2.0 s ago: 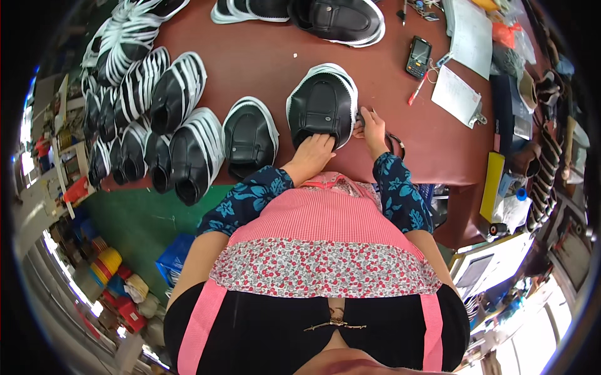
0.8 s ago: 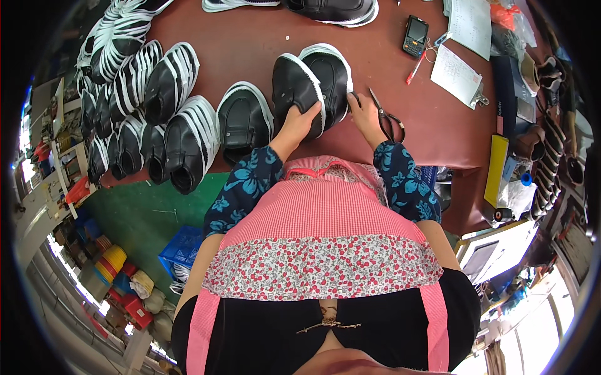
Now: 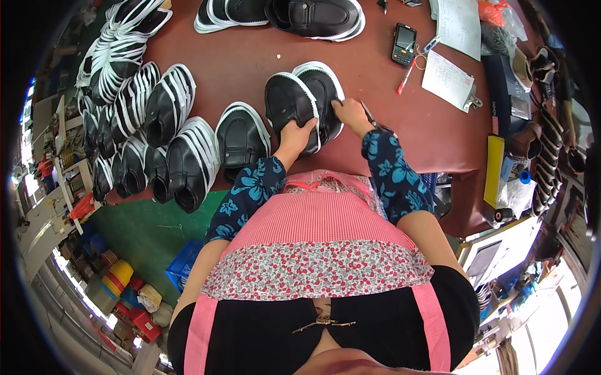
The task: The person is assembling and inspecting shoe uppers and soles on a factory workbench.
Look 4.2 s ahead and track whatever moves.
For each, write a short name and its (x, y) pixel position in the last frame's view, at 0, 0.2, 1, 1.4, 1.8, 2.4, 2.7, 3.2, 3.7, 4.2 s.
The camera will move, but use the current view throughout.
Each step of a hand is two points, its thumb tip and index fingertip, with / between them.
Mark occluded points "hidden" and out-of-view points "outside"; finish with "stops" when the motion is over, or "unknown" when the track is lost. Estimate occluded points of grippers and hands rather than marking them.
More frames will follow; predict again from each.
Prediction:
black shoe upper with white edge: (292, 111) (295, 111) (294, 108) (255, 121) (290, 123) (257, 121) (281, 112) (229, 69) (219, 69) (219, 69)
left hand: (316, 119)/(306, 121) (319, 120)/(309, 121) (317, 121)/(306, 122) (257, 129)/(267, 125) (308, 163)/(295, 156) (267, 151)/(266, 135) (303, 139)/(296, 135) (235, 96)/(220, 88) (309, 142)/(299, 129) (296, 125)/(294, 134)
right hand: (331, 100)/(341, 109) (341, 111)/(349, 117) (344, 119)/(349, 125) (350, 118)/(350, 122) (346, 116)/(336, 119) (354, 108)/(348, 113) (325, 87)/(335, 89) (316, 83)/(329, 84) (323, 75)/(335, 78) (288, 115)/(300, 116)

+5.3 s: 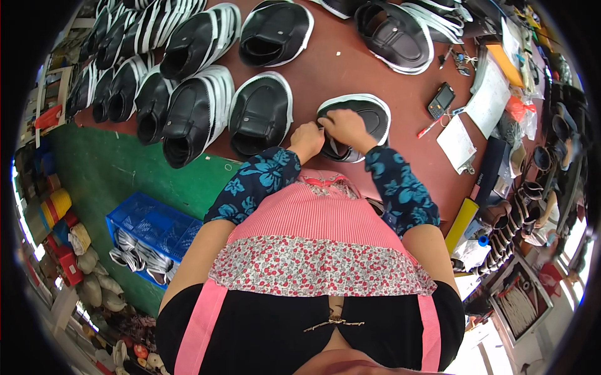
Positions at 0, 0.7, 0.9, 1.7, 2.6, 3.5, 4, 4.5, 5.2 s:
black shoe upper with white edge: (355, 125) (354, 131) (354, 133) (348, 125) (341, 120) (290, 120) (251, 130) (266, 113) (266, 113)
left hand: (323, 127)/(314, 131) (321, 132)/(312, 134) (319, 134)/(310, 135) (317, 132)/(309, 134) (326, 131)/(350, 112) (301, 132)/(302, 121) (263, 169)/(255, 158) (306, 154)/(301, 142) (338, 147)/(349, 137)
right hand: (321, 119)/(330, 121) (322, 114)/(331, 114) (316, 122)/(322, 123) (330, 120)/(336, 123) (357, 144)/(358, 154) (379, 147)/(369, 145) (378, 146)/(368, 147) (379, 147)/(369, 147) (385, 115)/(383, 123)

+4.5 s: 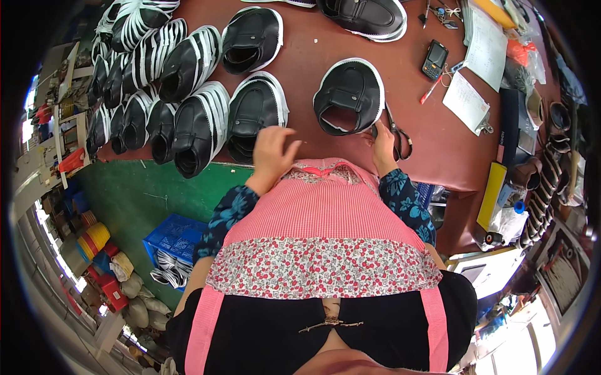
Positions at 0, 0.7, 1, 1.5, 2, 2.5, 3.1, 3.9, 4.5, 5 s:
black shoe upper with white edge: (348, 96) (338, 100) (253, 50) (244, 33) stops
small stack of black shoe uppers: (363, 16) (363, 16) (363, 16) (363, 16) (347, 76) (330, 95) (329, 99) (327, 102) (243, 126) (250, 104)
small dark hand tool: (374, 130) hidden hidden hidden hidden hidden (364, 121) (371, 120) (367, 117) (359, 96)
left hand: (298, 142)/(289, 132) (324, 126)/(332, 113) (252, 85)/(254, 76) (317, 17)/(331, 4) (348, 90)/(336, 91) (341, 141)/(336, 123) (324, 134)/(319, 127) (323, 147)/(326, 129) (257, 167)/(256, 157) (267, 117)/(252, 112)
right hand: (378, 119)/(368, 123) (366, 83)/(368, 91) (380, 81)/(380, 89) (365, 71)/(364, 84) (368, 80)/(366, 86) (312, 104)/(324, 108) (365, 111)/(358, 117) (373, 108)/(365, 115) (368, 104)/(364, 114) (360, 85)/(356, 96)

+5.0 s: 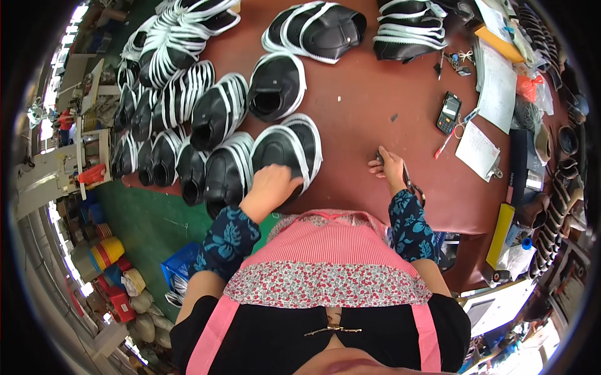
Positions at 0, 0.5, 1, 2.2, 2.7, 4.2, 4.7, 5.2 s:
black shoe upper with white edge: (333, 32) (330, 33) (291, 36) (355, 162) (362, 162) (365, 158) stops
stack of black shoe uppers: (293, 29) (294, 34) (285, 26) (364, 134) (368, 137) (370, 132) stops
left hand: (298, 181)/(284, 175) (355, 48)/(358, 40) (336, 47)/(319, 38) (345, 204)/(352, 197) (362, 205)/(362, 201) (381, 193)/(374, 190) (382, 195)/(374, 190) (385, 193)/(380, 185)
right hand: (382, 146)/(377, 156) (378, 138)/(374, 151) (377, 137)/(374, 150) (395, 168)/(391, 174) (402, 174)/(396, 177) (341, 164)/(344, 155) (343, 175)/(344, 165) (339, 162)/(343, 154)

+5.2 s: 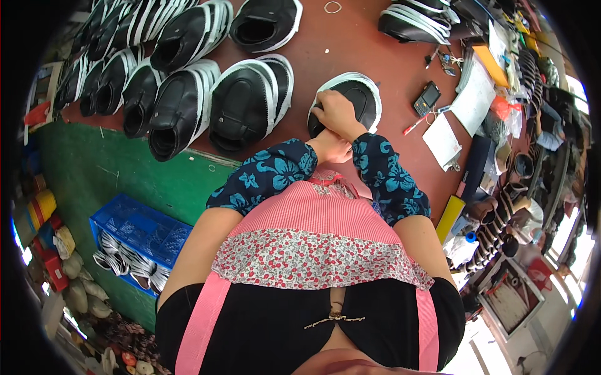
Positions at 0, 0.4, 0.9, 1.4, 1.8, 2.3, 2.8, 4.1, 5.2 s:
black shoe upper with white edge: (344, 111) (348, 112) (330, 119) (342, 135) (341, 135) (264, 104) (282, 120) stops
small dark hand tool: hidden hidden (381, 141) (372, 142) (371, 141) (372, 142) (377, 143) (358, 148) (361, 147)
left hand: (355, 152)/(350, 143) (358, 153)/(340, 148) (296, 121)/(307, 127) (315, 150)/(317, 141) (307, 173)/(307, 158) (245, 142)/(239, 140) (286, 140)/(287, 135) (328, 135)/(329, 138) (306, 130)/(308, 136)
right hand: (315, 108)/(320, 102) (363, 95)/(373, 98) (390, 135)/(380, 136) (364, 140)/(368, 140) (363, 138)/(368, 139) (363, 138)/(366, 138) (371, 139)/(377, 142) (356, 143)/(351, 151) (357, 143)/(357, 149)

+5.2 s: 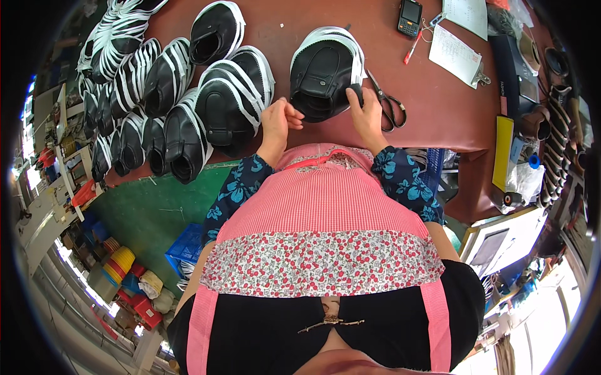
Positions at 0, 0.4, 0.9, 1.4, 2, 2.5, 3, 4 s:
black shoe upper with white edge: (325, 77) (312, 83) (284, 92) (280, 89) (229, 31) (209, 30) stops
stack of black shoe uppers: hidden (330, 66) (330, 66) (330, 66) (330, 66) (330, 66) (313, 61) (315, 61)
small dark hand tool: (356, 95) (349, 102) (371, 88) (370, 90) (369, 91) (377, 85) (374, 86) (367, 89)
left hand: (290, 103)/(296, 107) (319, 113)/(318, 111) (286, 120)/(287, 106) (282, 112)/(288, 104) (246, 68)/(233, 61) (272, 66)/(259, 66) (308, 87)/(303, 94) (316, 101)/(313, 101)
right hand: (348, 92)/(355, 98) (346, 98)/(346, 103) (368, 83)/(361, 83) (343, 92)/(339, 93) (370, 81)/(364, 83) (373, 81)/(371, 85) (300, 75)/(308, 74) (370, 77)/(361, 80)

